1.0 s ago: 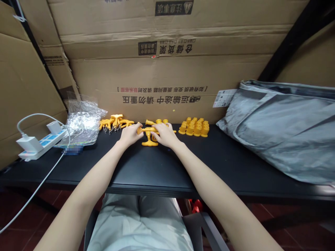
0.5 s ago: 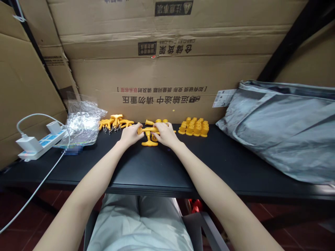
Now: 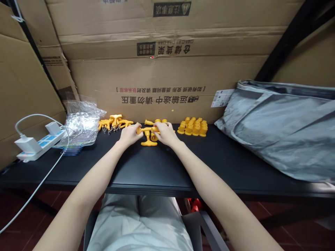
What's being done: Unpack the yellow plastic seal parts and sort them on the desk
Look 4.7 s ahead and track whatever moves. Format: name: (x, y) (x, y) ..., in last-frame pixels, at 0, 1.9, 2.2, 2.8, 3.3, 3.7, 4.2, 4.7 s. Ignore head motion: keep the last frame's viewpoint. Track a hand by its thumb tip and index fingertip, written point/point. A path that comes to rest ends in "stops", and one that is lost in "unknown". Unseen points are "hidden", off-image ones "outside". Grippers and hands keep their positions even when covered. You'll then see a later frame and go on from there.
yellow T-handle corkscrew: (139, 130) (123, 119) (121, 116) (120, 116) (120, 116) (122, 117) hidden hidden
yellow flared plastic cap: (154, 129) hidden (182, 133) hidden hidden hidden hidden hidden
yellow T-handle corkscrew: (149, 143) (149, 143) (149, 143) (149, 143) (149, 143) (149, 143) (149, 143) (135, 138)
yellow flared plastic cap: (148, 134) (148, 134) (148, 134) (148, 134) (148, 134) (148, 134) (148, 134) (140, 129)
left hand: (141, 132)/(141, 127) (128, 124)/(128, 117) (123, 121)/(126, 115) (128, 125)/(125, 119) (128, 123)/(123, 116) (127, 121)/(127, 120) (142, 129)/(141, 132) (137, 132)/(136, 132)

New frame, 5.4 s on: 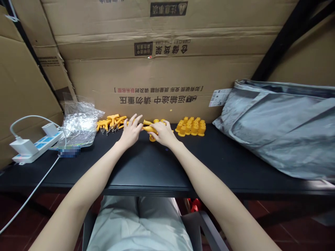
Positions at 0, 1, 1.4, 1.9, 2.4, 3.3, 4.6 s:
yellow T-handle corkscrew: (137, 128) (137, 127) (137, 127) (137, 128) (137, 128) (135, 127) (128, 126)
yellow flared plastic cap: (150, 129) (150, 127) (150, 128) (151, 128) (151, 128) (158, 126) (177, 130)
left hand: (142, 128)/(143, 128) (138, 129)/(139, 124) (139, 130)/(140, 124) (138, 130)/(140, 124) (138, 130)/(139, 124) (136, 129)/(136, 123) (128, 128)/(131, 124)
right hand: (149, 131)/(148, 126) (151, 130)/(149, 125) (153, 130)/(150, 127) (151, 130)/(149, 127) (151, 130)/(148, 127) (157, 128)/(158, 126) (177, 128)/(180, 128)

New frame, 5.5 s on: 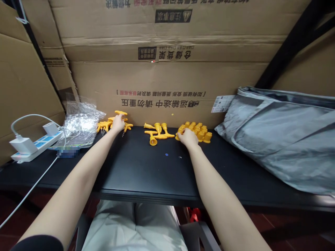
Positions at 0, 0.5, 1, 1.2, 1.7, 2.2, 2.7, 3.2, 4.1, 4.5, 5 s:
yellow T-handle corkscrew: (121, 115) (122, 119) (127, 120) (126, 119) (126, 120) (122, 120) hidden hidden hidden hidden hidden
yellow T-handle corkscrew: (151, 132) (151, 132) (151, 133) (148, 133) (146, 134) (146, 133) (136, 127) (136, 130) stops
yellow flared plastic cap: (153, 141) (153, 141) (154, 140) (154, 139) (155, 139) (155, 137) (150, 129) (149, 131) stops
left hand: (122, 120)/(125, 116) (126, 123)/(127, 120) (129, 126)/(130, 122) (129, 126)/(130, 122) (125, 126)/(125, 122) (128, 127)/(125, 122) (138, 130)/(140, 123) (137, 133)/(138, 127) (136, 131)/(137, 120) (136, 132)/(136, 119) (136, 134)/(135, 123)
right hand: (178, 133)/(182, 132) (175, 128)/(177, 128) (148, 141)/(149, 138) (152, 142)/(151, 138) (153, 142)/(154, 139) (155, 138)/(155, 138) (153, 131)/(149, 126) (151, 132)/(149, 130) stops

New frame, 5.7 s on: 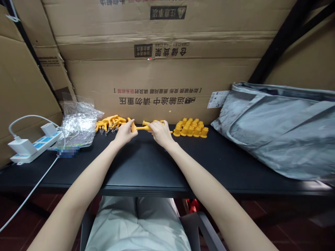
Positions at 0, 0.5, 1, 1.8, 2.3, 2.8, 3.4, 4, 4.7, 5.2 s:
yellow T-handle corkscrew: (133, 128) (132, 132) (133, 129) (134, 130) (130, 129) (130, 129) (123, 124) (122, 121) (123, 121) hidden
yellow flared plastic cap: (148, 128) (147, 129) (148, 130) (150, 130) (167, 126) (184, 134) stops
yellow T-handle corkscrew: hidden hidden hidden hidden (159, 133) (159, 133) (159, 133) (159, 133) (158, 133) (149, 134)
left hand: (136, 131)/(134, 120) (137, 135)/(135, 127) (135, 133)/(135, 122) (137, 135)/(136, 126) (133, 133)/(132, 124) (131, 131)/(131, 125) (122, 123)/(125, 120) (122, 121)/(123, 118) (128, 124)/(127, 123) (148, 131)/(146, 133)
right hand: (149, 129)/(147, 127) (150, 128)/(147, 129) (148, 131)/(147, 129) (151, 130)/(148, 126) (162, 126)/(164, 125) (183, 131)/(187, 128) (182, 129)/(185, 128) (184, 125)/(187, 124) (158, 134)/(156, 131) (156, 136)/(149, 135)

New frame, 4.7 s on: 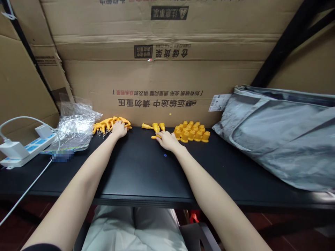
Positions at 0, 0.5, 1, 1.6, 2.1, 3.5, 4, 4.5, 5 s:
yellow T-handle corkscrew: (158, 137) (148, 138) (146, 136) (133, 129) (133, 130) (134, 133) (135, 136) stops
yellow flared plastic cap: (156, 128) (153, 129) (154, 130) (148, 123) (149, 131) (148, 133) stops
left hand: (126, 127)/(125, 125) (148, 134)/(146, 137) (149, 136)/(147, 133) (135, 130)/(136, 129) (136, 133)/(137, 130) (136, 136)/(136, 131) (137, 137)/(138, 134) stops
right hand: (157, 137)/(155, 135) (155, 139)/(148, 138) (159, 138)/(153, 137) (158, 130)/(156, 124) (148, 132)/(148, 128) (149, 136)/(147, 131) (153, 134)/(149, 132) (151, 134)/(147, 133) (149, 137)/(146, 133)

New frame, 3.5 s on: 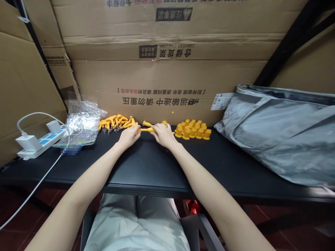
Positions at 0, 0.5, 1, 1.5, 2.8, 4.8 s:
yellow T-handle corkscrew: (138, 130) (139, 132) (139, 133) (138, 133) (113, 122) hidden
yellow flared plastic cap: (152, 130) (153, 130) (153, 130) (152, 132) (159, 128) (160, 128)
left hand: (140, 132)/(140, 128) (141, 134)/(142, 131) (141, 134)/(141, 131) (141, 135)/(140, 132) (118, 124)/(118, 124) (90, 143)/(82, 129)
right hand: (152, 132)/(150, 128) (156, 130)/(152, 129) (155, 131)/(151, 129) (152, 133)/(150, 130) (158, 129)/(157, 127) (158, 129)/(158, 128)

